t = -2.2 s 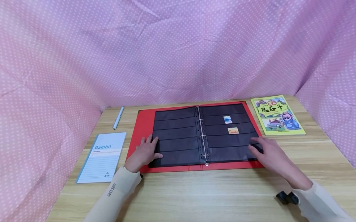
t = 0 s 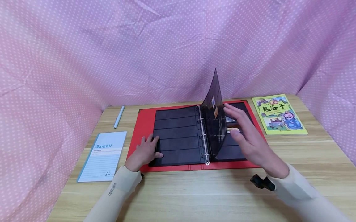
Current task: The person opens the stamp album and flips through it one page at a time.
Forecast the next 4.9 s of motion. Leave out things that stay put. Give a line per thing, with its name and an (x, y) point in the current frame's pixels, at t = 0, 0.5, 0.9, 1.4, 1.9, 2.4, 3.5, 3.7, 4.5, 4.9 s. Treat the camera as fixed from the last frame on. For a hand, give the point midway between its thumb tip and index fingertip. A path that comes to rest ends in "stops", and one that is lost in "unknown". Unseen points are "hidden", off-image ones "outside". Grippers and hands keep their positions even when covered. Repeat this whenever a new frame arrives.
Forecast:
black album page with blue and orange stamps: (214, 118) (200, 114) (181, 126) (184, 130) (185, 129) (184, 130) (180, 131) (177, 135) stops
left hand: (158, 148) (154, 142) (150, 128) (166, 144) (166, 143) (165, 144) (161, 146) (160, 149) stops
right hand: (226, 120) (208, 130) (196, 152) (196, 154) (206, 142) (204, 142) (194, 142) (195, 142) (246, 143) (251, 145)

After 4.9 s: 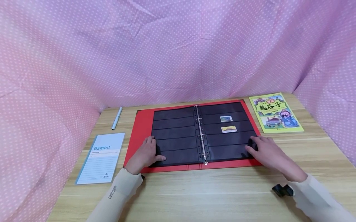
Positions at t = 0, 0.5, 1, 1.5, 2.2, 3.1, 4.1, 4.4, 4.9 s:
black album page with landscape and yellow stamps: (228, 131) (227, 131) (223, 129) (218, 126) (212, 119) (192, 114) (182, 131) stops
right hand: (248, 144) (249, 136) (238, 137) (229, 130) (221, 119) (201, 136) (195, 150) (201, 143) (204, 143)

